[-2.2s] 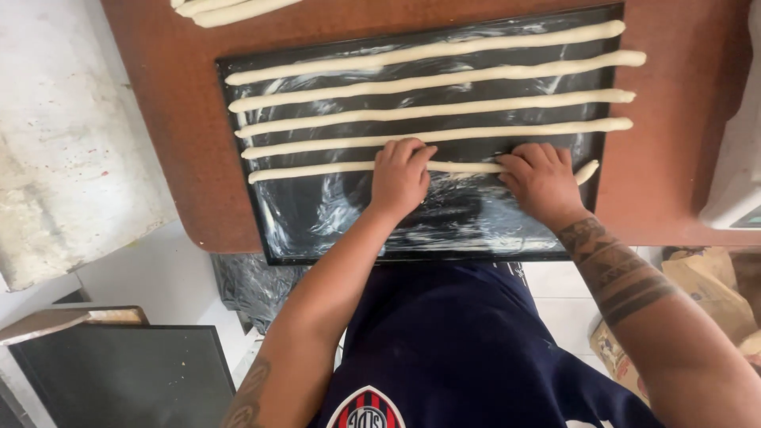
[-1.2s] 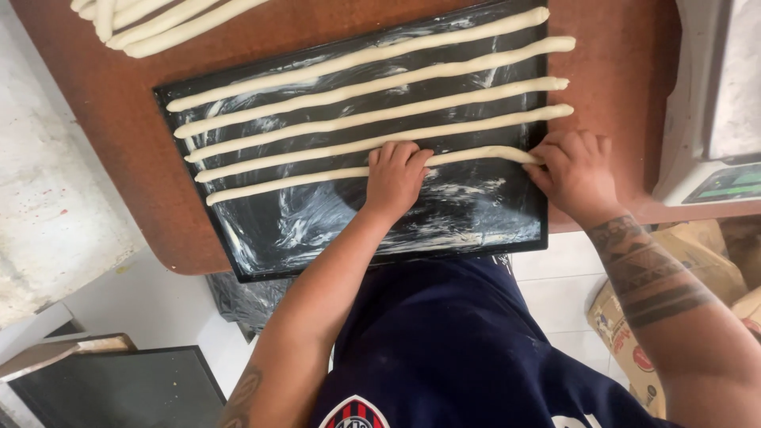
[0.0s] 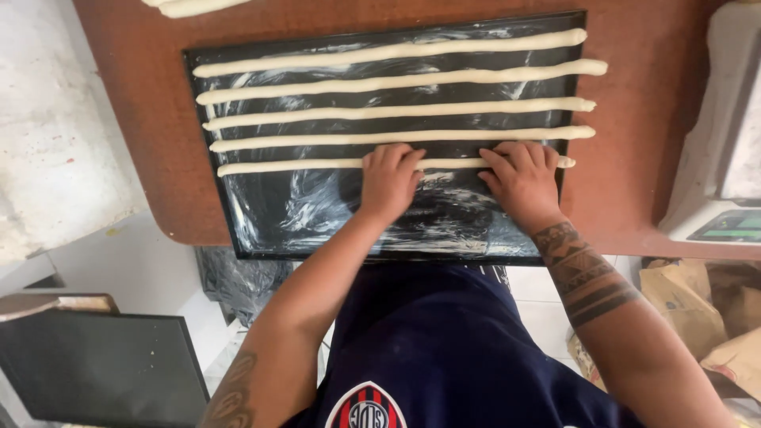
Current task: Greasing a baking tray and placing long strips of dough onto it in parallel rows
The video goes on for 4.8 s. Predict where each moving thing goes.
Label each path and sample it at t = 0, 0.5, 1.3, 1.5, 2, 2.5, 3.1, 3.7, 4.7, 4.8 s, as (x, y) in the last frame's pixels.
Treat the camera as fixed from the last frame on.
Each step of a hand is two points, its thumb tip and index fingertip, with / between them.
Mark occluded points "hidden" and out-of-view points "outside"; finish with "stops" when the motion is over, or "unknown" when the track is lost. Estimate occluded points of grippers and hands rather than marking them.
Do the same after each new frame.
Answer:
long dough strip: outside outside outside outside outside outside outside (407, 189) (370, 192) (368, 192)
left hand: (420, 175)/(421, 154) (413, 167)/(413, 159) (391, 201)/(387, 160) (289, 203)/(277, 169) (204, 158)/(192, 128) (188, 26)/(184, 1) (164, 14)/(161, 9) (225, 199)/(225, 190) (231, 199)/(226, 187) (233, 198)/(226, 186)
right hand: (482, 171)/(482, 152) (481, 167)/(482, 156) (473, 197)/(495, 158) (435, 206)/(457, 171) (344, 137)/(340, 111) outside outside (573, 173)/(583, 179) (314, 195)/(306, 182) (306, 193)/(295, 177)

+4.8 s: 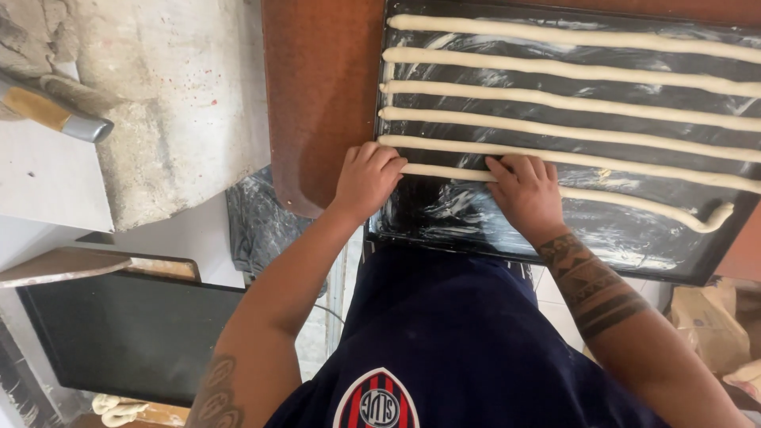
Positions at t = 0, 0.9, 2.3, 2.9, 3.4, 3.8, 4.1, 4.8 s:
long dough strip: (553, 190) (558, 188) (578, 192) (594, 195) (577, 191) stops
left hand: (404, 176)/(402, 162) (382, 169)/(383, 159) (623, 206)/(643, 190) (666, 208)/(669, 200) (651, 204)/(671, 198) (575, 199)/(582, 184) (554, 193)/(558, 182) (599, 229)/(621, 201)
right hand: (492, 182)/(488, 163) (533, 187)/(530, 176) (710, 228)/(728, 208) (748, 228)/outside (740, 218)/(752, 209) (701, 232)/(718, 218) (617, 204)/(627, 189) (641, 227)/(659, 204)

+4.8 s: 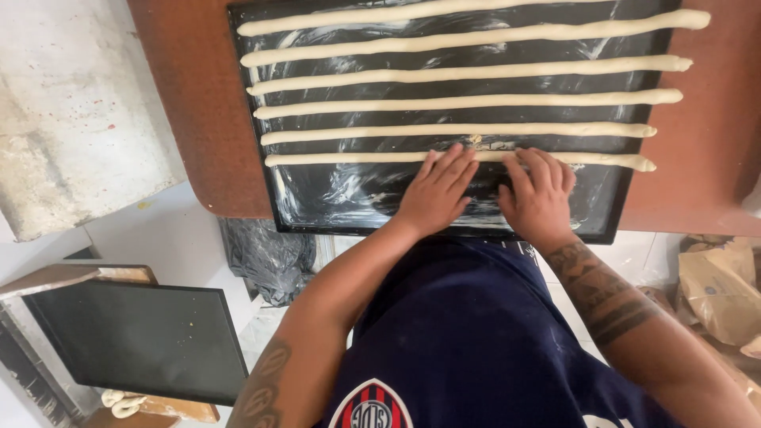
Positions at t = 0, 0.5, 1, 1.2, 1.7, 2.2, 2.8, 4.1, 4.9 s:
long dough strip: hidden hidden outside outside outside (437, 169) (439, 193) (438, 185) (444, 178)
left hand: (469, 192)/(475, 160) (433, 159)/(441, 134) outside outside outside (291, 200)/(272, 195) (317, 218)/(313, 207) (271, 186)/(267, 174) (268, 184)/(265, 172)
right hand: (504, 185)/(506, 157) (560, 167)/(577, 140) outside outside outside (579, 167)/(577, 141) (357, 216)/(358, 200) (388, 180)/(384, 171) (460, 188)/(457, 176)

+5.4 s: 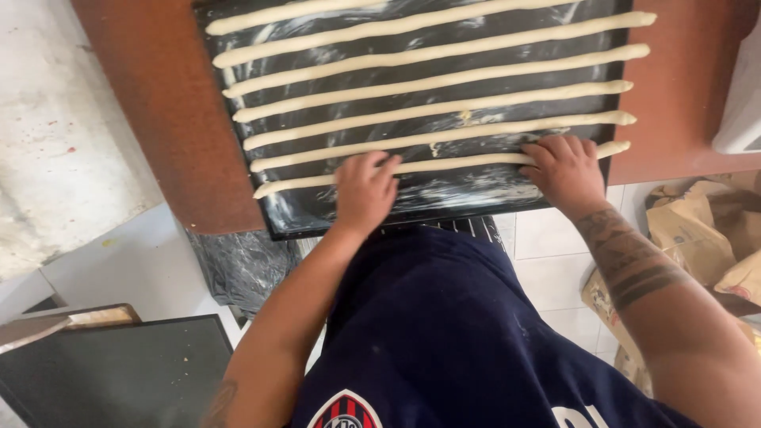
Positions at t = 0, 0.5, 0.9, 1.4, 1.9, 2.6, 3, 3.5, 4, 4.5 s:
left hand: (393, 180)/(399, 158) (494, 161)/(495, 151) (533, 160)/(540, 144) (569, 154)/(568, 144) (588, 161)/(603, 147) (452, 212)/(446, 168) (310, 219)/(281, 187) outside outside outside
right hand: (529, 169)/(530, 150) (584, 156)/(586, 145) (609, 156)/(614, 137) (605, 154)/(616, 134) (620, 159)/(615, 132) (460, 196)/(459, 162) (398, 185)/(394, 149) outside outside outside

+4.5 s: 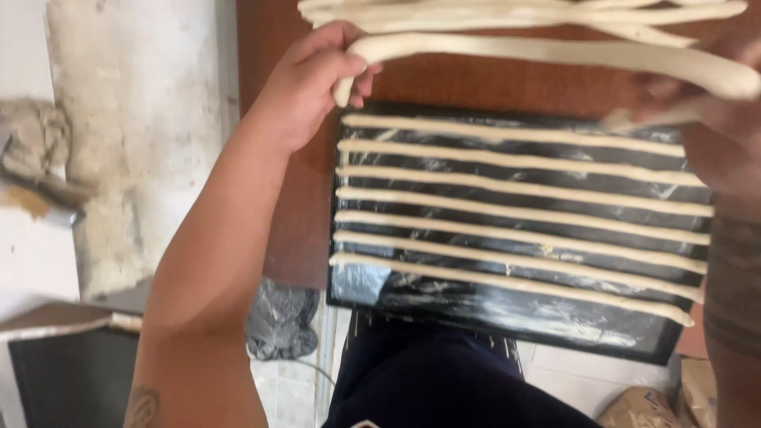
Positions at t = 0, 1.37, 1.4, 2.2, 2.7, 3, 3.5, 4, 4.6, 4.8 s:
long dough strip: (547, 50) (501, 323) (498, 322) (492, 324) (495, 319) (502, 320) (512, 315) (520, 313) (532, 319) (528, 317)
left hand: (363, 69)/(373, 63) (348, 296)/(352, 284) (347, 295)/(352, 285) (341, 288)/(340, 283) (339, 288)/(338, 279) (338, 289)/(340, 280) (350, 296)/(353, 283) (544, 326)/(560, 319) (559, 325)/(572, 325) (570, 337)/(585, 322)
right hand: (708, 98)/(696, 78) (475, 315)/(483, 312) (476, 315)/(484, 314) (440, 306)/(438, 298) (481, 314)/(478, 302) (510, 320)/(509, 312) (573, 341)/(580, 322) (642, 361)/(642, 345) (676, 359)/(667, 335) (674, 354)/(678, 342)

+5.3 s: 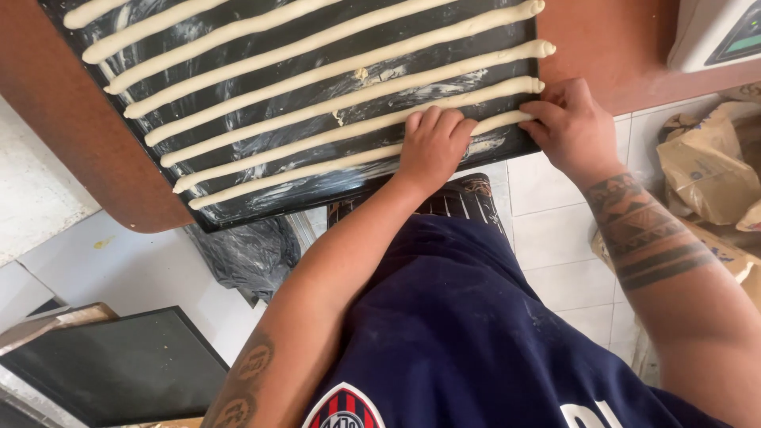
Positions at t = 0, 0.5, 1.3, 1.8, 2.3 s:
long dough strip: (371, 155) (374, 157) (366, 157) (361, 160) (354, 160)
left hand: (464, 131)/(472, 127) (468, 132)/(473, 121) (448, 194)/(452, 149) (394, 204)/(389, 163) (235, 221)/(199, 196)
right hand: (524, 123)/(529, 107) (526, 116)/(523, 100) (458, 165)/(465, 130) (424, 187)/(441, 135) (448, 165)/(462, 123)

